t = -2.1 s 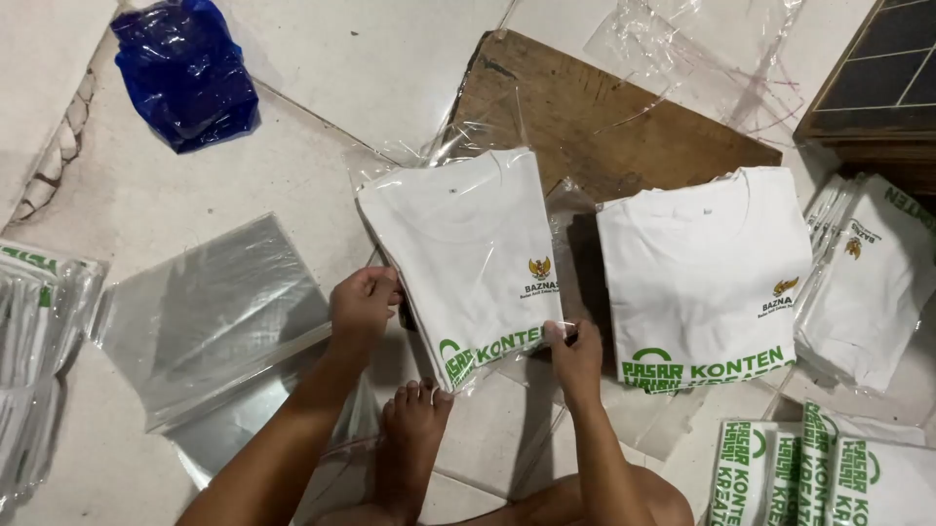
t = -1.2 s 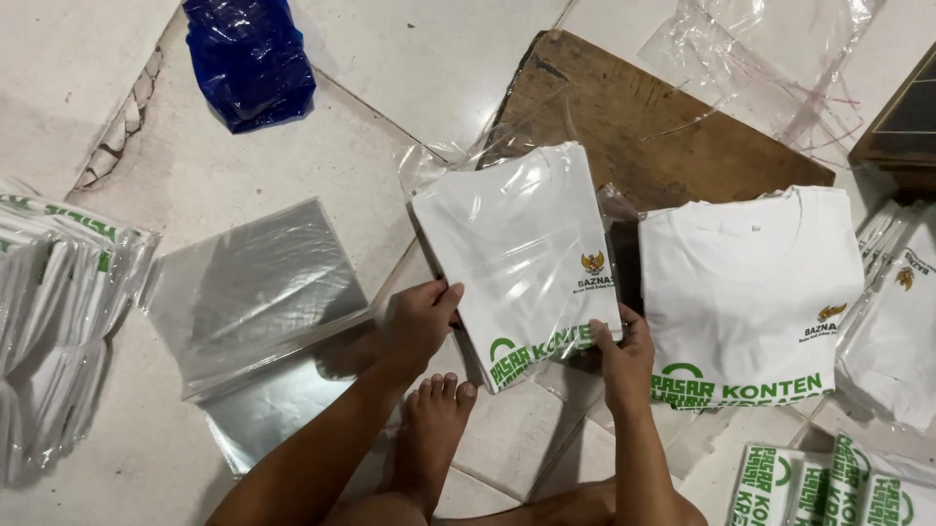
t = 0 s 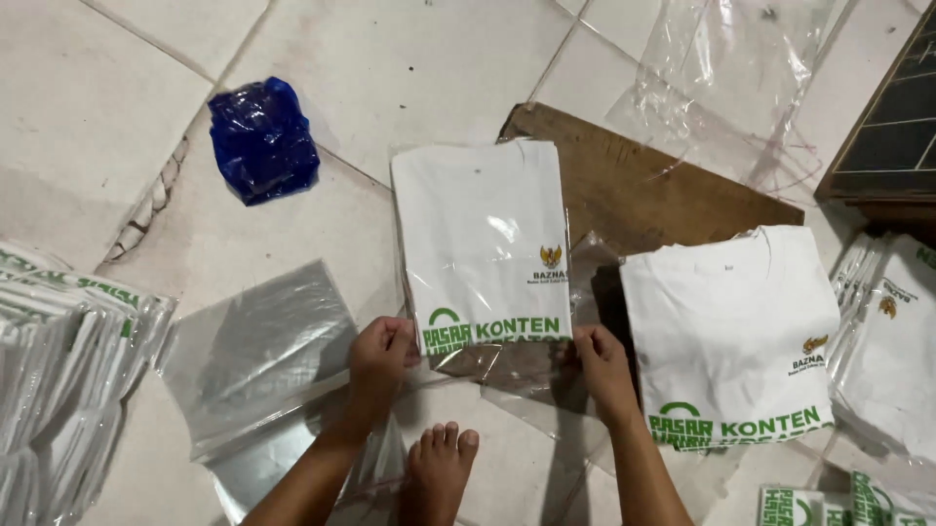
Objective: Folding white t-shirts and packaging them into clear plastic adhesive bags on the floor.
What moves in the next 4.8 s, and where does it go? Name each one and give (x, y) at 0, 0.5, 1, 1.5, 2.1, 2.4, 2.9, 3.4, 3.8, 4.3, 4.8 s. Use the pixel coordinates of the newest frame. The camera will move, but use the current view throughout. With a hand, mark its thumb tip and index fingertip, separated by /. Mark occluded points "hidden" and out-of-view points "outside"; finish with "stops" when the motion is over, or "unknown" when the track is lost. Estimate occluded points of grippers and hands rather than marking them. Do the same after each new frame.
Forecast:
white t-shirt in clear bag: (483, 245) (551, 339) (473, 295) (466, 307) (460, 300) (461, 299) (461, 297) (462, 296) (461, 305) (464, 296) (462, 287)
left hand: (409, 326)/(415, 330) (382, 298)/(378, 279) (400, 267)/(374, 256) (401, 286)/(375, 271) (379, 215)/(380, 216) (372, 208)/(377, 205) (371, 209)/(378, 208) (376, 207)/(381, 203) (380, 205)/(382, 204) (377, 202)/(378, 199) (375, 211)/(378, 205)
right hand: (575, 330)/(567, 347) (721, 331)/(718, 341) (531, 300)/(551, 297) (553, 368)/(565, 358) (462, 202)/(463, 194) (392, 201)/(398, 198) (393, 191)/(400, 190) (492, 456)/(478, 451) (591, 199)/(597, 191) (530, 183)/(533, 185) (537, 193)/(526, 185)

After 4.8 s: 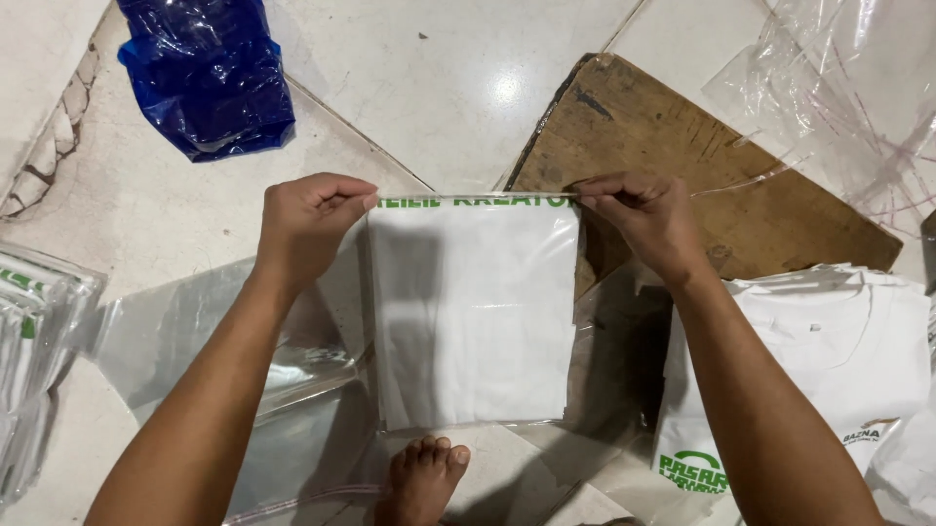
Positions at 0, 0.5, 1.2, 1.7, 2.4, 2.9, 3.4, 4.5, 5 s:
white t-shirt in clear bag: (472, 310) (474, 315) (504, 511) outside outside stops
folded white t-shirt: (812, 373) (812, 373) (812, 373) (812, 373) (812, 373) (778, 401) (823, 466) (804, 437) outside
left hand: (367, 195)/(372, 187) (348, 259)/(375, 222) (339, 378)/(303, 323) (594, 465)/(618, 430) (622, 460)/(659, 436) (653, 450)/(717, 442) (733, 421)/(751, 428) (818, 397)/(863, 366) (323, 483)/(319, 475)
right hand: (589, 199)/(578, 187) (586, 236)/(570, 224) outside outside (693, 488)/(696, 488) (678, 481)/(667, 490) outside (824, 458)/(830, 430) outside

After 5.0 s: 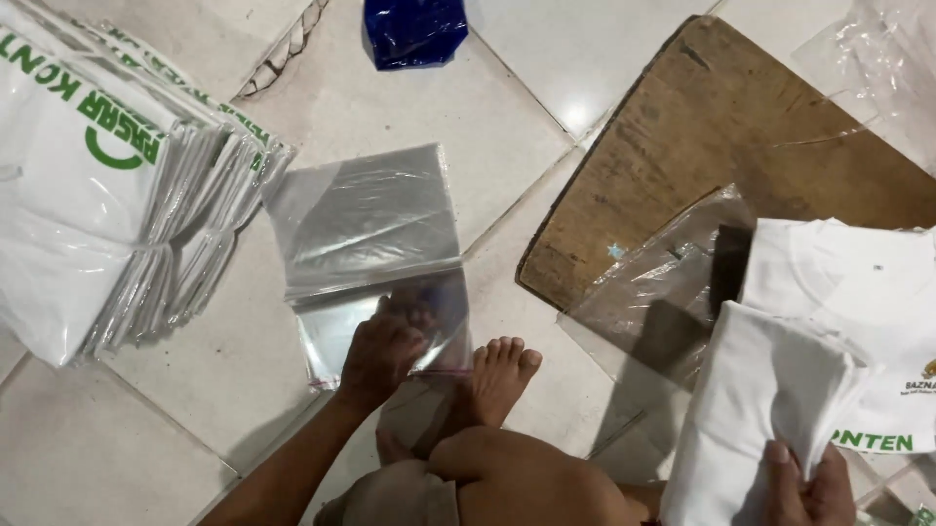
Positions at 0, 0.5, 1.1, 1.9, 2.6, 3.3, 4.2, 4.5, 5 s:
folded white t-shirt: (760, 416) (691, 400) (681, 400) (644, 406) (693, 431) (676, 399) (634, 363) (609, 349) (584, 358)
clear plastic adhesive bag: (373, 248) (364, 248) (388, 201) (388, 209) (571, 203) (614, 168) (645, 163) (649, 169) (631, 231)
stack of clear plastic bags: (373, 263) (365, 266) (380, 264) (378, 257) (398, 237) stops
left hand: (428, 340)/(427, 331) (421, 304)/(401, 260) (434, 228)/(416, 180) (441, 284)/(426, 282) (656, 258)/(661, 237) (575, 271)/(579, 266) (583, 244)/(605, 232) (594, 266)/(630, 245) (599, 366)/(641, 341)
right hand: (780, 445)/(778, 434) (711, 419)/(721, 400) (700, 418)/(711, 394) (665, 417)/(673, 388) (713, 441)/(720, 415) (695, 414)/(698, 389) (648, 390)/(652, 365) (634, 342)/(635, 324) (607, 351)/(612, 326)

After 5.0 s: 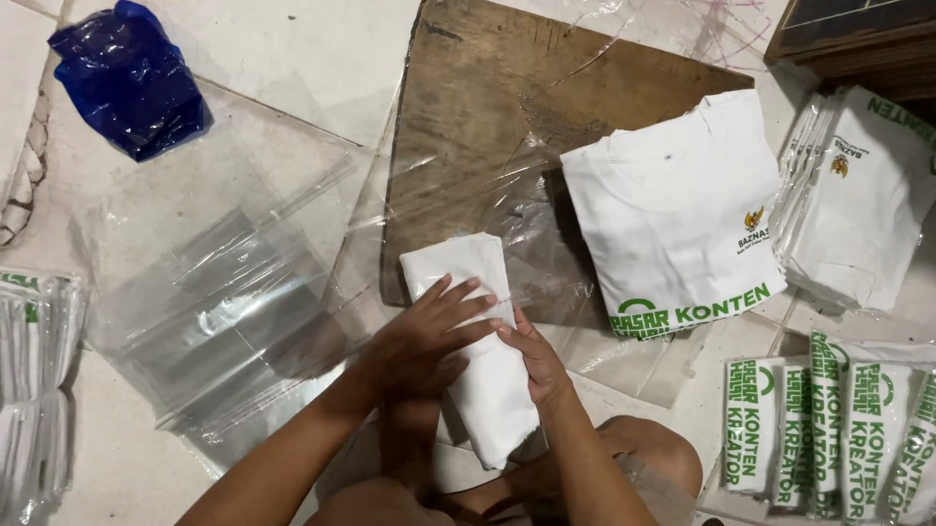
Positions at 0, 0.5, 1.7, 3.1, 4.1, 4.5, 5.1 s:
folded white t-shirt: (475, 348) (454, 328) (495, 215) (438, 207) (443, 237) stops
clear plastic adhesive bag: (446, 219) (450, 203) (444, 195) (429, 187) (437, 218) stops
left hand: (468, 357)/(496, 317) (418, 274)/(396, 261) (404, 289)/(377, 272) (464, 292)/(452, 312) (348, 196)/(343, 203) (365, 198)/(329, 190) (378, 275)/(363, 268)
right hand: (498, 330)/(496, 304) (482, 312)/(473, 292) (544, 286)/(557, 298) (388, 211)/(379, 174) (532, 303)/(541, 308) (540, 304)/(558, 298) (536, 282)/(536, 285)

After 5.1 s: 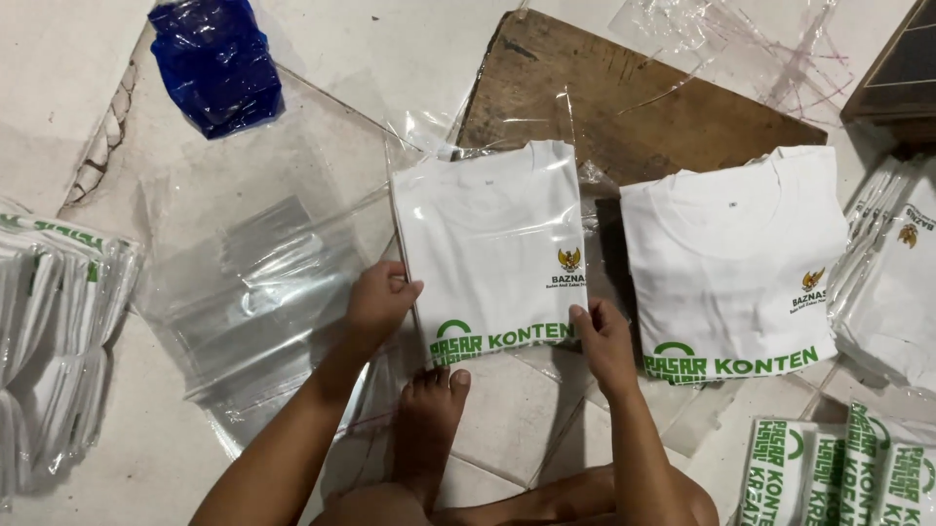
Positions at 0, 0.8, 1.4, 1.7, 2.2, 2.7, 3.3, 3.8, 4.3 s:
folded white t-shirt: (490, 248) (486, 245) (486, 242) (486, 243) (487, 246) (530, 234) (553, 397) (472, 218) (484, 276)
clear plastic adhesive bag: (487, 231) (486, 228) (485, 228) (486, 228) (486, 231) (530, 234) (551, 418) (474, 203) (484, 260)
left hand: (421, 280)/(406, 270) (405, 315)/(407, 326) (399, 320)/(402, 320) (401, 319)/(405, 329) (401, 313)/(406, 323) (364, 214)/(376, 240) (336, 393)/(325, 431) (394, 263)/(376, 247) (414, 286)/(396, 279)
right hand: (576, 310)/(574, 312) (583, 310)/(573, 317) (560, 335)/(569, 322) (589, 306)/(579, 317) (575, 294)/(571, 316) (688, 244)/(675, 290) (793, 475)/(767, 517) (540, 292)/(551, 285) (552, 324)/(566, 326)

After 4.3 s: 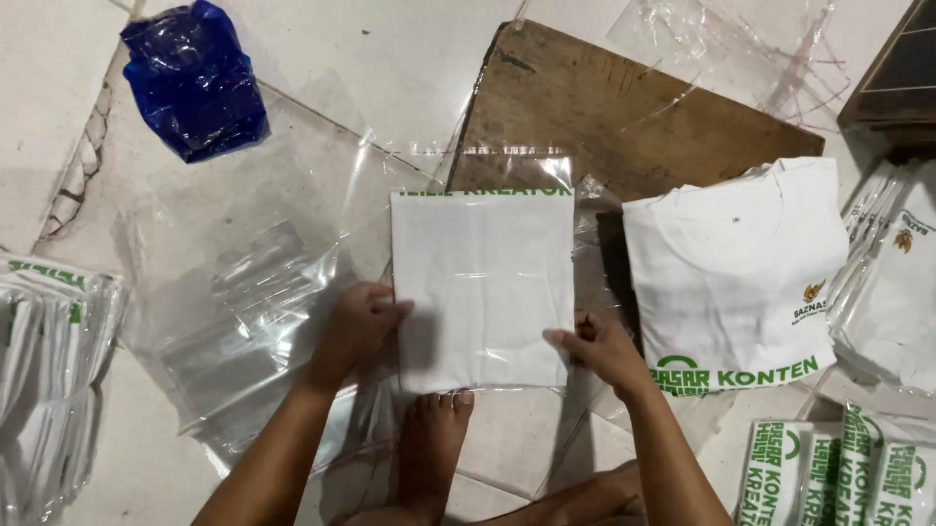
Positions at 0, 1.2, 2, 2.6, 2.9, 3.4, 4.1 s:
folded white t-shirt: (483, 289) (471, 256) (478, 251) (467, 262) (471, 254) (478, 257) (480, 259)
clear plastic adhesive bag: (483, 273) (469, 244) (476, 239) (468, 250) (469, 242) (477, 245) (479, 250)
left hand: (411, 304)/(392, 294) (388, 145)/(398, 150) (388, 152)/(397, 154) (384, 166)/(393, 169) (380, 154)/(390, 155) (393, 155)/(394, 153) (387, 161)/(390, 158)
right hand: (552, 336)/(566, 336) (398, 132)/(411, 141) (485, 130)/(482, 122) (385, 136)/(402, 147) (598, 88)/(590, 85) (694, 193)/(683, 186) (561, 148)/(567, 145)

